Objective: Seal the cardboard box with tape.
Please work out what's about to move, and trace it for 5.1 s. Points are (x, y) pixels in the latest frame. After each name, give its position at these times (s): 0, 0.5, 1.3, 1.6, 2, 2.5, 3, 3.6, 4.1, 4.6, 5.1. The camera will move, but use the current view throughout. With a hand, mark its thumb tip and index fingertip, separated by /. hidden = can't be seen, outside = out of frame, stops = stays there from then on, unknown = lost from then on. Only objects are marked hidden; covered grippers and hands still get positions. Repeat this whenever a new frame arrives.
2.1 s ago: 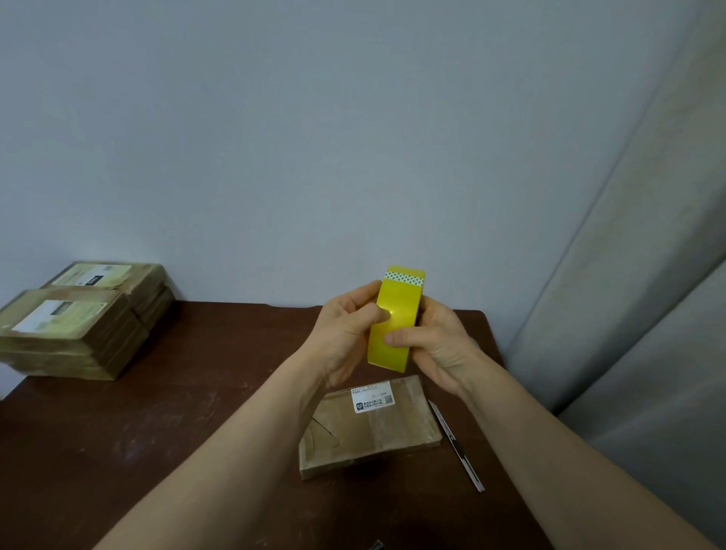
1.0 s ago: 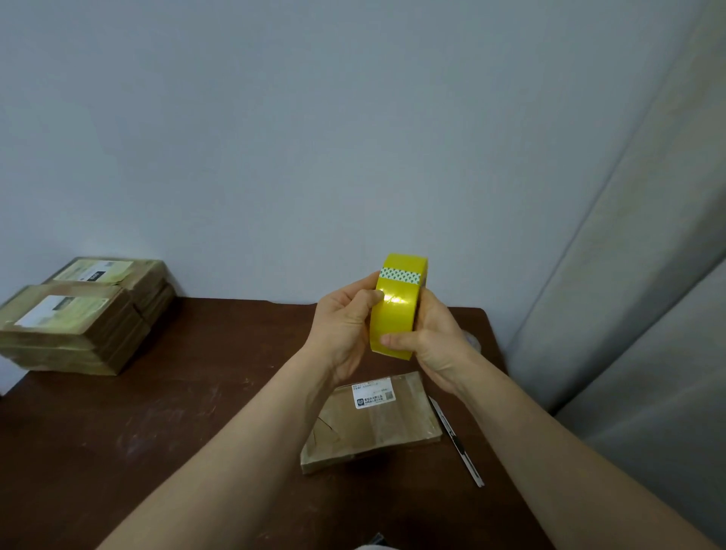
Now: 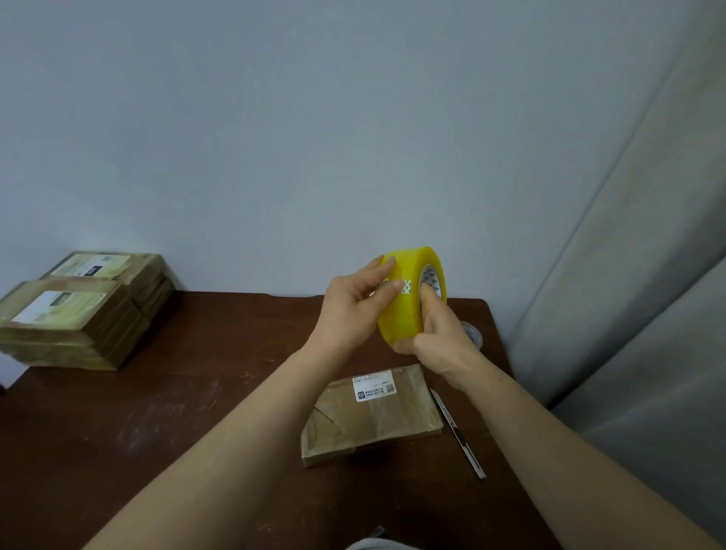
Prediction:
yellow tape roll: (412, 295) (412, 291) (416, 287) (416, 283) (420, 279) (423, 272) (418, 271) (416, 285) (408, 288) (411, 291) (409, 300)
left hand: (396, 284)/(390, 260) (407, 288)/(411, 269) (405, 295)/(413, 261) (400, 308)/(408, 259) (403, 297)/(414, 251) (396, 288)/(418, 256) (392, 263)/(403, 257) (392, 287)/(406, 256) (395, 286)/(406, 255) (398, 280)/(403, 262) (396, 272)/(406, 273)
right hand: (387, 345)/(390, 293) (388, 340)/(389, 295) (393, 338)/(397, 289) (398, 335)/(401, 286) (393, 329)/(401, 282) (389, 318)/(400, 276) (379, 320)/(393, 281) (393, 316)/(399, 272) (401, 295)/(388, 264) (410, 288)/(392, 268) (403, 289)/(389, 282)

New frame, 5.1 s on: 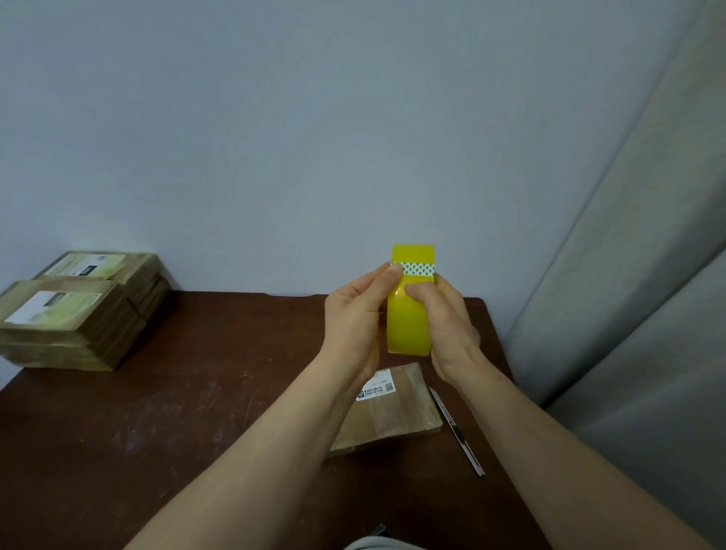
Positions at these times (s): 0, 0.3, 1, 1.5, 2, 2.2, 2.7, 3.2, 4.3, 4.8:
yellow tape roll: (411, 298) (419, 300) (434, 312) (437, 303) (421, 307) (421, 312) (421, 316) (421, 318) (426, 304) (430, 295)
left hand: (398, 271)/(407, 272) (407, 267)/(405, 282) (429, 315)/(432, 267) (423, 305)/(435, 265) (374, 286)/(400, 284) (377, 296)/(406, 293) (394, 296)/(385, 309) (377, 300)/(409, 290) (376, 291)/(401, 283) (377, 285)/(395, 289)
right hand: (405, 287)/(391, 280) (419, 293)/(399, 288) (426, 221)/(425, 285) (424, 215)/(414, 273) (444, 231)/(432, 276) (438, 237)/(436, 283) (422, 256)/(431, 288) (421, 260)/(428, 290) (426, 247)/(457, 274) (430, 236)/(456, 252)

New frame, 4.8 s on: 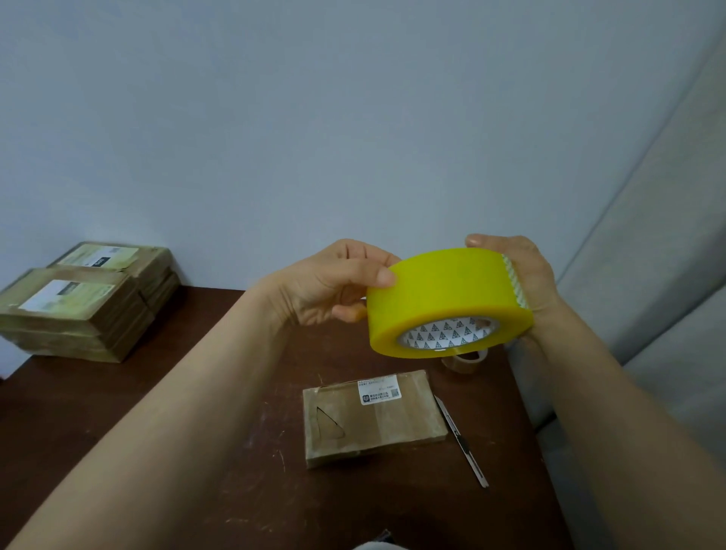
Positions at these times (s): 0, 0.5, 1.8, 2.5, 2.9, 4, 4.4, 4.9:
yellow tape roll: (448, 304) (432, 316) (423, 338) (402, 322) (397, 319) (419, 317) stops
flat cardboard box with white label: (374, 417) (374, 417) (374, 417) (374, 417) (374, 417) (377, 416) (446, 354) (531, 351)
left hand: (404, 292)/(418, 296) (416, 305)/(418, 310) (434, 294)/(424, 315) (398, 287)/(376, 310) (381, 323)/(396, 300) (335, 408)/(315, 412) (375, 320)/(381, 325) (465, 364)/(472, 336)
right hand: (453, 245)/(479, 262) (423, 259)/(436, 290) (415, 277)/(427, 305) (427, 269)/(414, 297) (389, 317)/(387, 304) (411, 388)/(419, 389) (496, 361)/(508, 342) (541, 385)/(567, 387)

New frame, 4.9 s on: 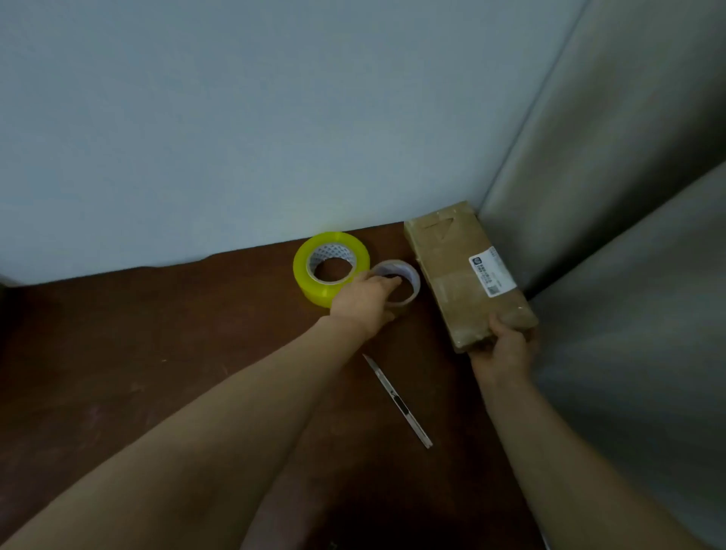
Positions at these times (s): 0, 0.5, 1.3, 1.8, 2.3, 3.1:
flat cardboard box with white label: (468, 276) (435, 283) (418, 287) (418, 287) (418, 287) hidden
thin brown tape roll: (394, 285) (392, 249) (398, 244) (398, 244) (398, 244) hidden
silver utility knife: (398, 401) (398, 401) (390, 389) (325, 373) (162, 415) outside
left hand: (391, 312)/(397, 272) (389, 287)/(391, 275) (334, 318)/(335, 291) (232, 396)/(236, 371) (56, 484)/(67, 454) outside
right hand: (481, 316)/(511, 307) (440, 325)/(478, 326) (385, 408)/(402, 381) (332, 373)/(326, 392) (169, 416)/(157, 414) (10, 389)/(15, 392)

